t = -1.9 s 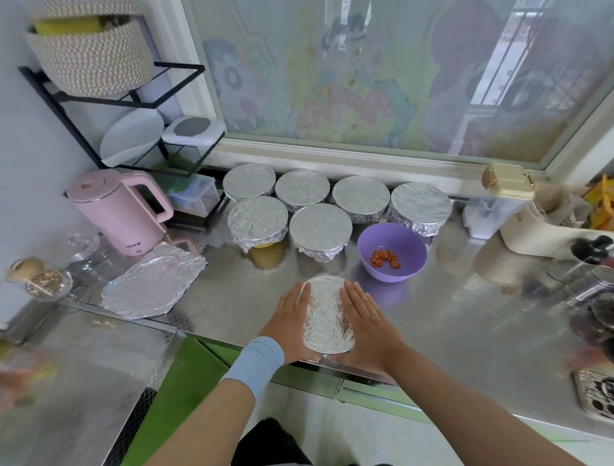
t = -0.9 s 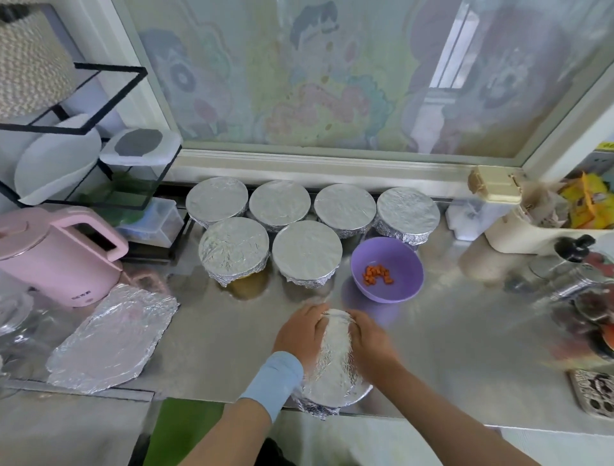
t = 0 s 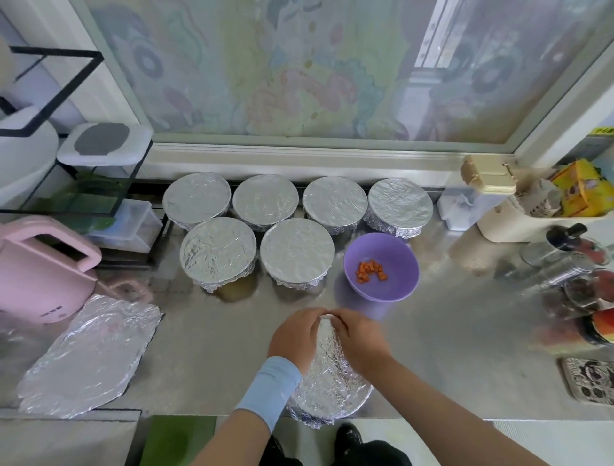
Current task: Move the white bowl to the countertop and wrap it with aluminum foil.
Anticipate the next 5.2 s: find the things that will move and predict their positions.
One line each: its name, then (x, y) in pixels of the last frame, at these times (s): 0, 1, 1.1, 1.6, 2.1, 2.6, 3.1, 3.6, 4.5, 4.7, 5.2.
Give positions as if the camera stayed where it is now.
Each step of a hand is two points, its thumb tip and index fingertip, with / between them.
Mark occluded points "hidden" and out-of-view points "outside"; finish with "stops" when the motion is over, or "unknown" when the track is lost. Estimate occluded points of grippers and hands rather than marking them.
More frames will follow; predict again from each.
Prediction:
foil-covered white bowl: (326, 370) (336, 369) (336, 368) (340, 367) (345, 367) stops
left hand: (316, 314)/(327, 307) (311, 314)/(318, 318) (312, 314)/(322, 309) (310, 315)/(317, 314) (321, 314)/(325, 314) (324, 314)/(328, 313) (319, 315)/(322, 310) (317, 316)/(320, 317) (314, 317)/(317, 314) (315, 317)/(320, 315) (321, 315)/(326, 317)
right hand: (334, 316)/(325, 314) (336, 316)/(336, 312) (339, 315)/(337, 315) (343, 315)/(339, 315) (342, 314)/(341, 316) (342, 314)/(341, 317) (347, 312)/(344, 314) (351, 331)/(341, 323) (336, 311)/(333, 316) (338, 316)/(336, 316) (339, 322)/(336, 322)

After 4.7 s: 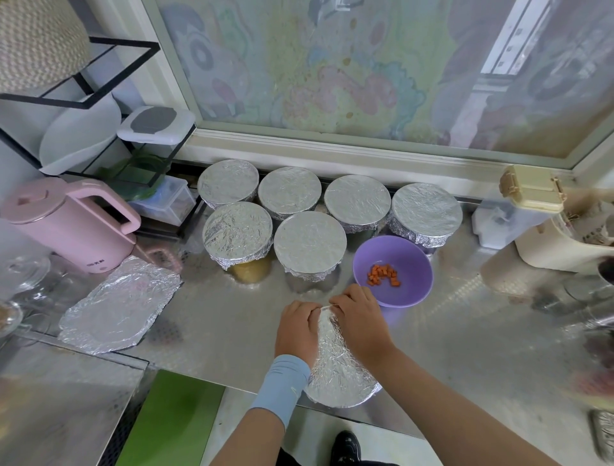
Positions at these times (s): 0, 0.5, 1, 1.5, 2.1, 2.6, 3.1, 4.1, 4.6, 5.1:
left hand: (313, 307)/(319, 307) (319, 307)/(324, 310) (309, 306)/(315, 309) (317, 301)/(322, 303) (297, 307)/(307, 308) (313, 302)/(320, 300) (312, 302)/(315, 306) (316, 304)/(320, 311) (319, 302)/(324, 305) (303, 303)/(310, 305)
right hand: (336, 311)/(334, 310) (336, 318)/(333, 316) (341, 305)/(338, 310) (337, 306)/(333, 309) (325, 299)/(321, 301) (326, 300)/(320, 301) (334, 301)/(328, 301) (338, 307)/(332, 313) (339, 303)/(335, 306) (327, 303)/(322, 302)

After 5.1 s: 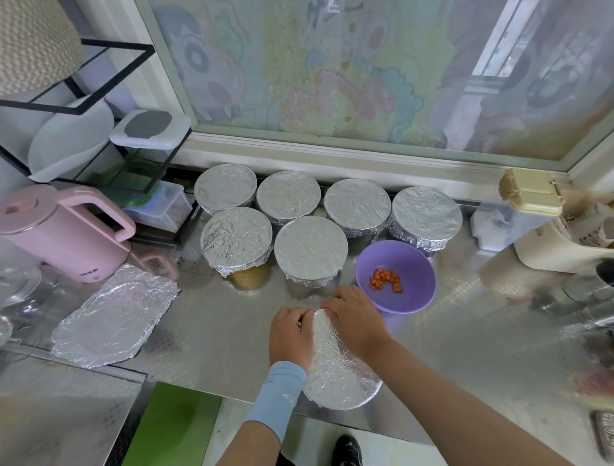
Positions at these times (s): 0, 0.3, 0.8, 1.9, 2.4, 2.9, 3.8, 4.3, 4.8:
foil-covered white bowl: (336, 359) (336, 361) (336, 359) (338, 361) (339, 364) (339, 364) (338, 358) (337, 343) (338, 341)
left hand: (306, 311)/(313, 313) (316, 309)/(320, 313) (311, 312)/(318, 313) (336, 327)/(335, 300) (328, 318)/(330, 309) (340, 347)/(334, 308) (346, 404)/(317, 318) (289, 322)/(293, 308) (291, 319)/(297, 303)
right hand: (330, 311)/(325, 310) (331, 308)/(326, 310) (331, 305)/(328, 308) (349, 318)/(339, 304) (351, 322)/(340, 308) (345, 343)/(346, 312) (343, 411)/(345, 321) (305, 381)/(318, 327) (308, 379)/(318, 319)

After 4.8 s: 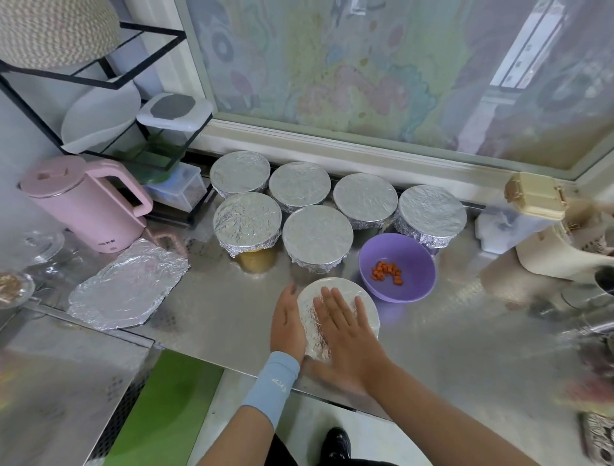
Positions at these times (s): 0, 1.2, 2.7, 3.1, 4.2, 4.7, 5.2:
foil-covered white bowl: (337, 321) (330, 326) (323, 330) (328, 333) (330, 328) (327, 328) (324, 327)
left hand: (294, 296)/(301, 283) (332, 290)/(333, 275) (300, 296)/(307, 283) (337, 385)/(329, 309) (325, 364)/(316, 296) (292, 294)/(307, 289) (284, 311)/(287, 301)
right hand: (306, 354)/(319, 300) (353, 292)/(343, 287) (339, 300)/(336, 279) (325, 367)/(335, 305) (337, 355)/(355, 294) (362, 322)/(354, 306) (337, 310)/(341, 281)

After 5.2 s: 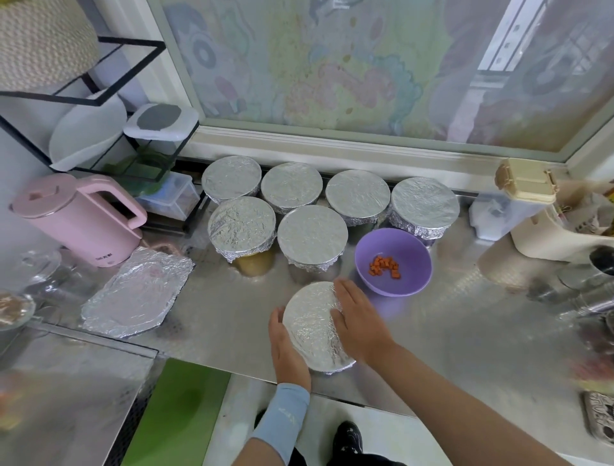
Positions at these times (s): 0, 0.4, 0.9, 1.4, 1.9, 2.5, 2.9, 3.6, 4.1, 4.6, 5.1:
left hand: (283, 314)/(286, 304) (280, 306)/(291, 296) (310, 301)/(306, 280) (320, 303)/(310, 279) (312, 305)/(305, 277) (332, 366)/(307, 294) (295, 328)/(278, 303) (308, 351)/(297, 305) (306, 358)/(306, 362) (295, 352)/(293, 352) (320, 304)/(321, 274)
right hand: (335, 308)/(338, 280) (334, 312)/(341, 280) (330, 296)/(324, 273) (330, 296)/(321, 280) (328, 296)/(321, 273) (321, 374)/(325, 301) (332, 315)/(343, 277) (319, 359)/(338, 302) (315, 365)/(326, 366) (351, 352)/(353, 352) (326, 308)/(331, 273)

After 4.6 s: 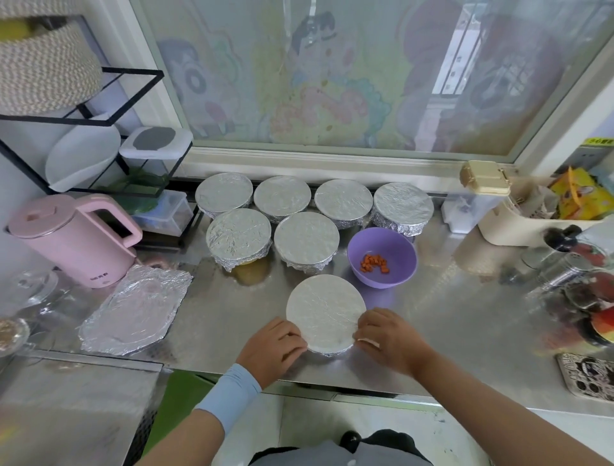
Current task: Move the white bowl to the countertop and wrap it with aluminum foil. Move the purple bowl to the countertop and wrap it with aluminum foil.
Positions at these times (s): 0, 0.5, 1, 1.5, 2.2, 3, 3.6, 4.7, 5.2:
foil-covered white bowl: (325, 314) (326, 313) (326, 314) (361, 328) (471, 308) (469, 311) (469, 311) (413, 281) (386, 257)
purple bowl with orange food pieces: (382, 258) (382, 258) (382, 258) (382, 258) (382, 258) (368, 283) (325, 313) stops
left hand: (304, 344)/(302, 345) (322, 297)/(320, 271) (290, 305)/(287, 293) (324, 302)/(330, 305) (438, 292)/(436, 293) (350, 269)/(330, 264) (352, 261)/(343, 259) (386, 288)/(377, 289) (357, 258)/(350, 266)
right hand: (356, 337)/(357, 337) (329, 298)/(329, 270) (350, 300)/(360, 281) (394, 306)/(388, 317) (486, 278)/(484, 292) (398, 268)/(398, 269) (399, 265)/(390, 256) (436, 254)/(428, 243) (419, 247)/(411, 250)

